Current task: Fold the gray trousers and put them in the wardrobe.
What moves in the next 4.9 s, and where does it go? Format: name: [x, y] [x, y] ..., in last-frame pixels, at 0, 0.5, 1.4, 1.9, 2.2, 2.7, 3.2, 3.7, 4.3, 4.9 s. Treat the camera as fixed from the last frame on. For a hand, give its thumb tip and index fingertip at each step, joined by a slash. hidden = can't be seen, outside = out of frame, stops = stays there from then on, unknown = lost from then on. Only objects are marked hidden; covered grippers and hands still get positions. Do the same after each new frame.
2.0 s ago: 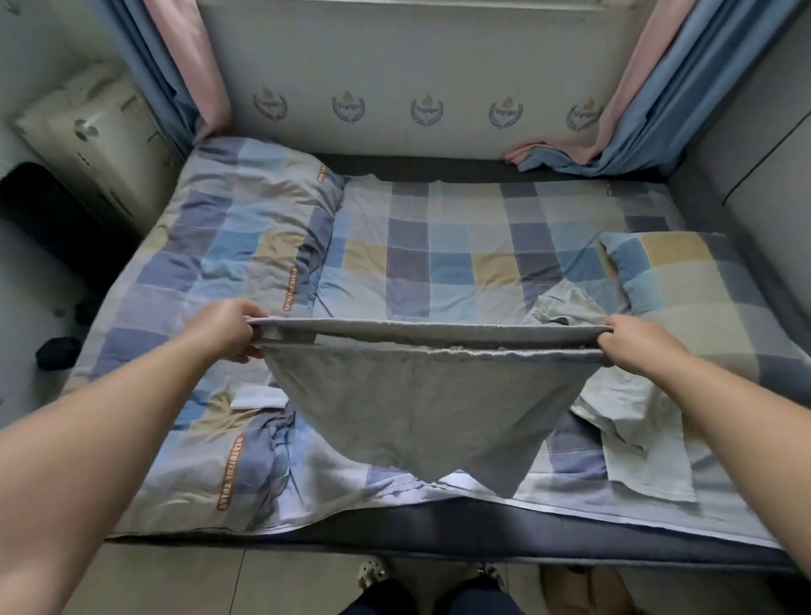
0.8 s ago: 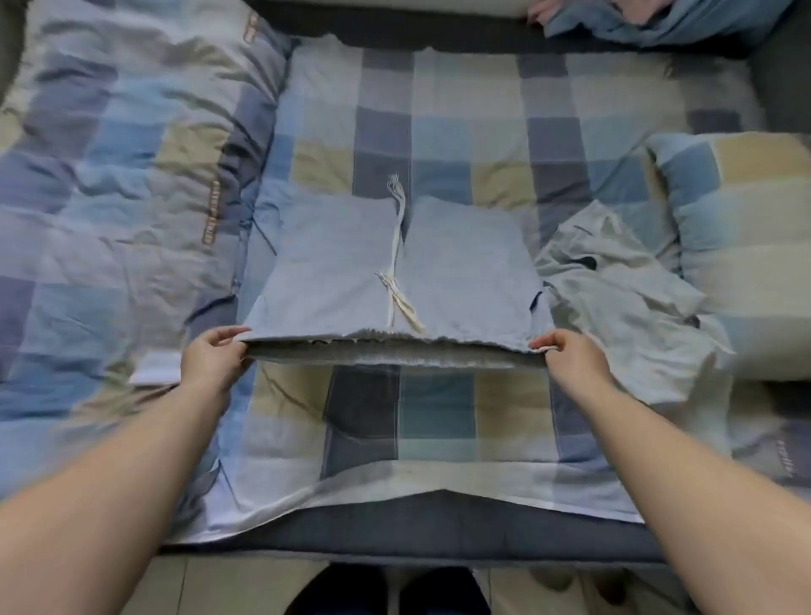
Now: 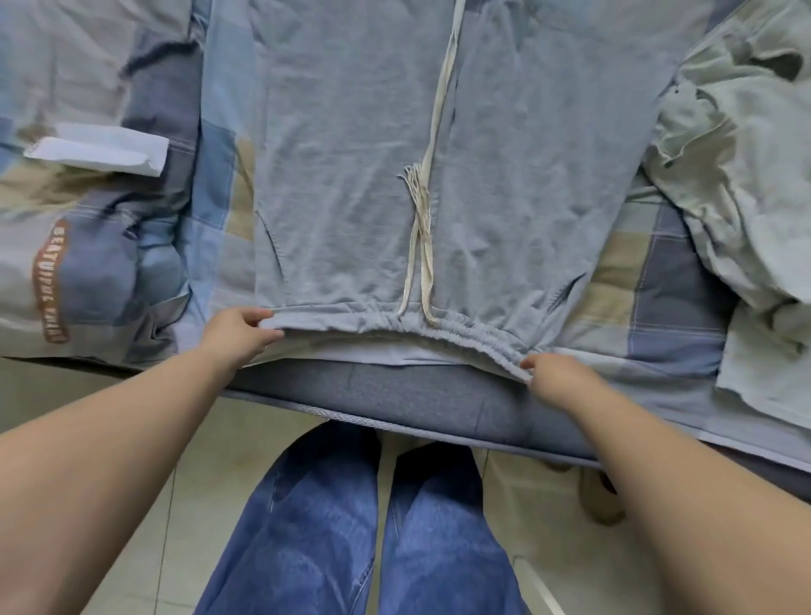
gray drawstring shorts: [437, 165] [442, 151] [339, 109] [444, 170] [501, 177] [528, 203] [533, 200] [541, 185] [529, 199] [527, 199]
left hand: [282, 333]/[271, 318] [286, 300]/[266, 294] [296, 278]/[291, 226] [451, 275]/[454, 210] [566, 283]/[568, 221] [593, 311]/[591, 256] [550, 134]/[535, 100] [643, 22]/outside [520, 187]/[513, 122] [493, 200]/[483, 145]
right hand: [535, 379]/[521, 369] [346, 206]/[337, 190] [246, 127]/[283, 130] [404, 71]/[396, 54] [544, 82]/[550, 49] [612, 159]/[612, 139] [576, 139]/[571, 118] [630, 103]/[649, 89] [600, 166]/[618, 163] [588, 227]/[600, 230]

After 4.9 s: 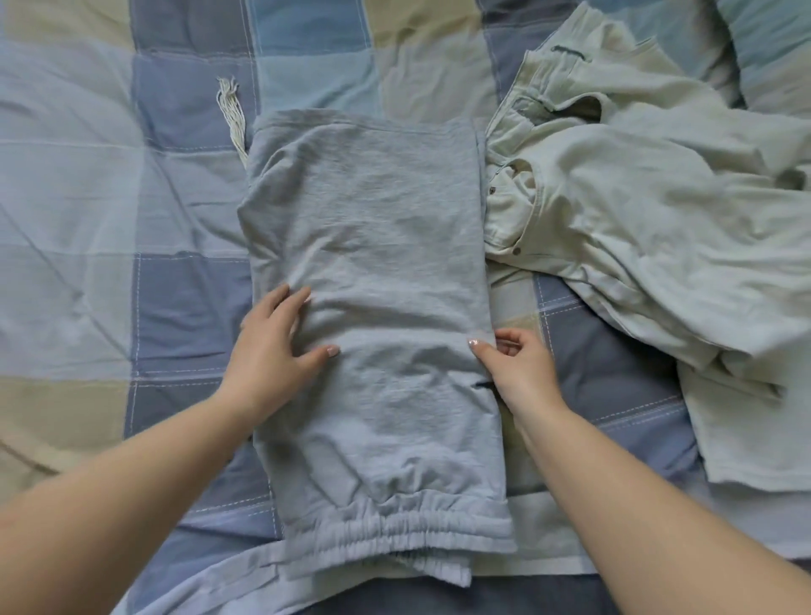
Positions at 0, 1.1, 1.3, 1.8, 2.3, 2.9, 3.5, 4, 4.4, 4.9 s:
gray drawstring shorts: [380, 330] [364, 353] [365, 354] [339, 480] [330, 495] [356, 401] [355, 387] [354, 382] [362, 393] hidden
left hand: [336, 347]/[303, 286] [295, 557]/[288, 535] [282, 515]/[270, 542] outside [169, 581]/outside [252, 303]/[256, 286] [339, 344]/[321, 280] [250, 363]/[232, 361] [299, 375]/[291, 361] unknown
right hand: [467, 338]/[484, 335] [441, 527]/[435, 522] [440, 526]/[441, 519] outside [505, 573]/[477, 582] [434, 295]/[443, 280] [370, 362]/[375, 306] [462, 356]/[474, 352] [430, 376]/[435, 367] unknown

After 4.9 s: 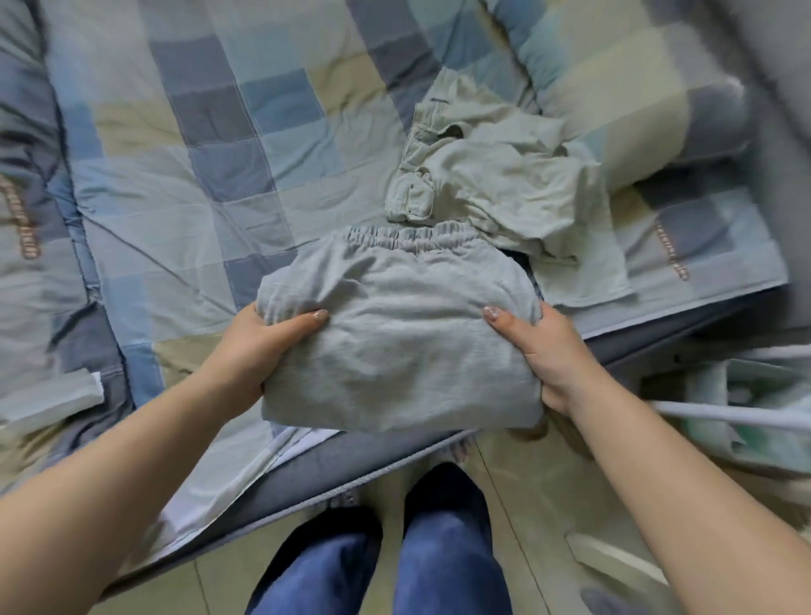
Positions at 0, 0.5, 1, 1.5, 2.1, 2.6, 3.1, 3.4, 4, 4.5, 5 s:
gray drawstring shorts: [403, 332] hidden hidden hidden hidden hidden hidden outside outside hidden hidden

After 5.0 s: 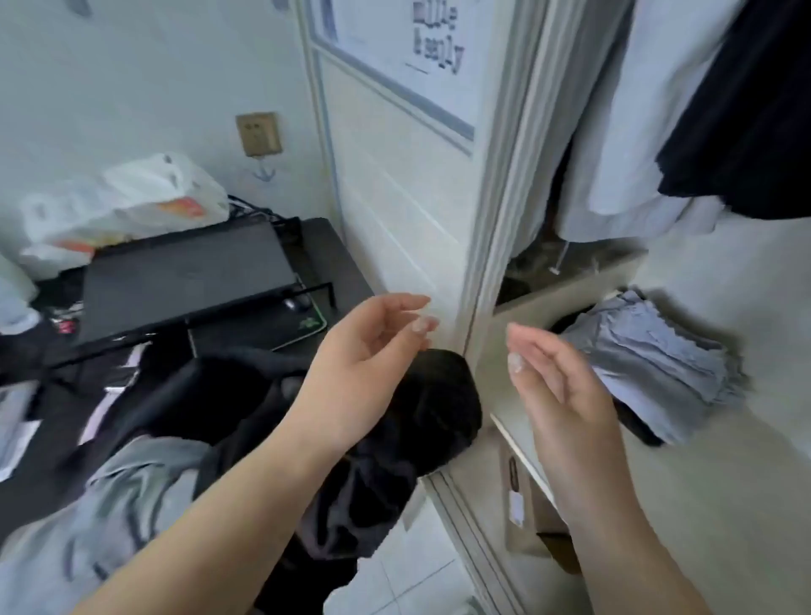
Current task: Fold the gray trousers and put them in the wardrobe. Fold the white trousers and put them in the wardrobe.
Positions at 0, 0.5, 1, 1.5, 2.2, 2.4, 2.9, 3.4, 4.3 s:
right hand: [510, 358]/[506, 329] outside unknown

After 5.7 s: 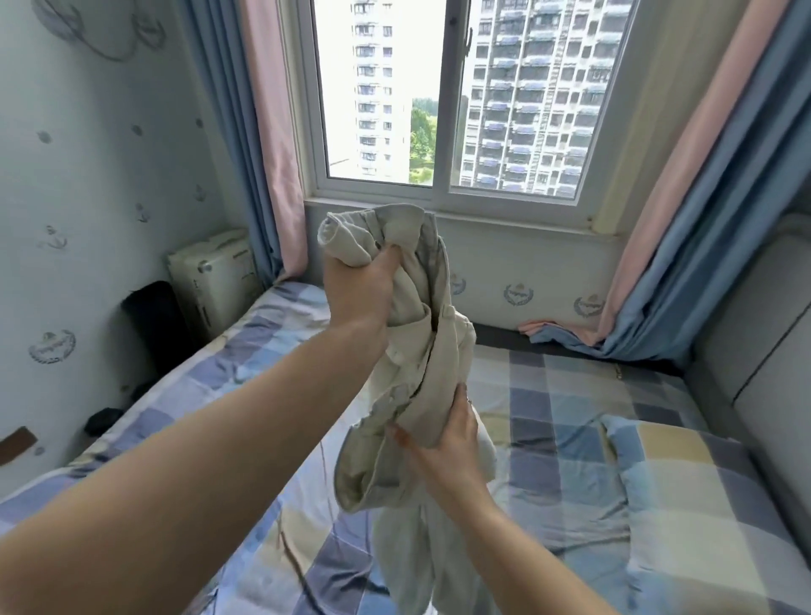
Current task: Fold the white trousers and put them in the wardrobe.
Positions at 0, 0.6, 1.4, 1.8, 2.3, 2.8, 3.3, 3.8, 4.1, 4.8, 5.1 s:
white trousers: [412, 393] [388, 326] [312, 359] [303, 391] [343, 393] [354, 395] [469, 348] [683, 188] [504, 269] [242, 546] [204, 573]
left hand: [400, 247]/[386, 246] [360, 174]/[335, 174] [287, 161]/[285, 151] [151, 205]/[164, 201] [177, 235]/[197, 216] [236, 243]/[202, 230] [460, 148]/[446, 151] outside [330, 130]/[321, 147] [60, 459]/[56, 464] [31, 499]/[22, 505]
right hand: [387, 422]/[458, 374] [364, 370]/[444, 305] [382, 295]/[377, 299] [374, 280]/[377, 278] [373, 242]/[378, 239] [402, 244]/[430, 240] [621, 175]/[599, 180] outside [479, 36]/[458, 42] [162, 401]/[157, 402] [118, 435]/[120, 437]

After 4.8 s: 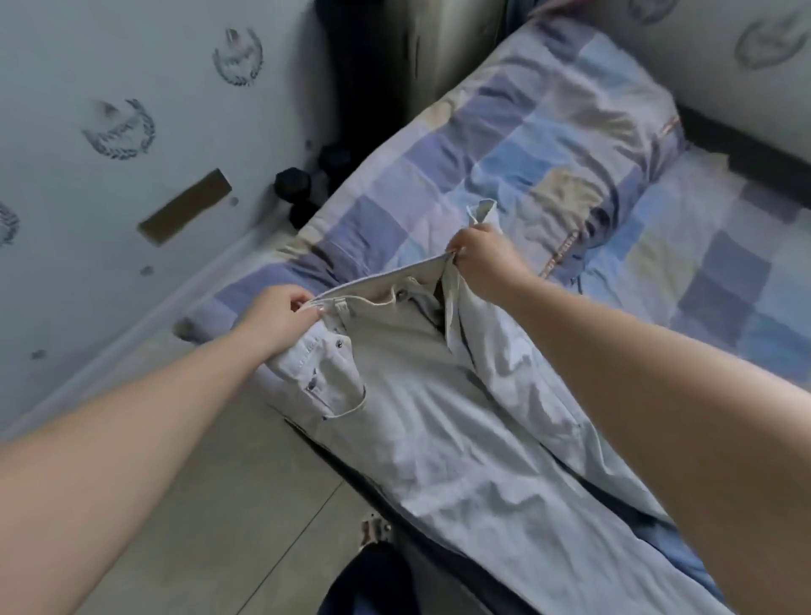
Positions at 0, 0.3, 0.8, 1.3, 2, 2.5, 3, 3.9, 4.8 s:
white trousers: [507, 463] [431, 440] [447, 391] [439, 418] [467, 444] [467, 444] [518, 439] [581, 516] [508, 480]
left hand: [323, 309]/[318, 316] [268, 319]/[259, 324] [315, 312]/[306, 304] [316, 306]/[333, 303] [485, 362]/[492, 352] [662, 526]/[666, 526] [722, 573]/[720, 545] outside [695, 447]/[676, 442]
right hand: [466, 251]/[448, 246] [359, 261]/[356, 261] [341, 323]/[350, 316] [343, 327]/[342, 322] [510, 411]/[509, 398] [737, 590]/[730, 572] [783, 550]/[787, 541] outside outside

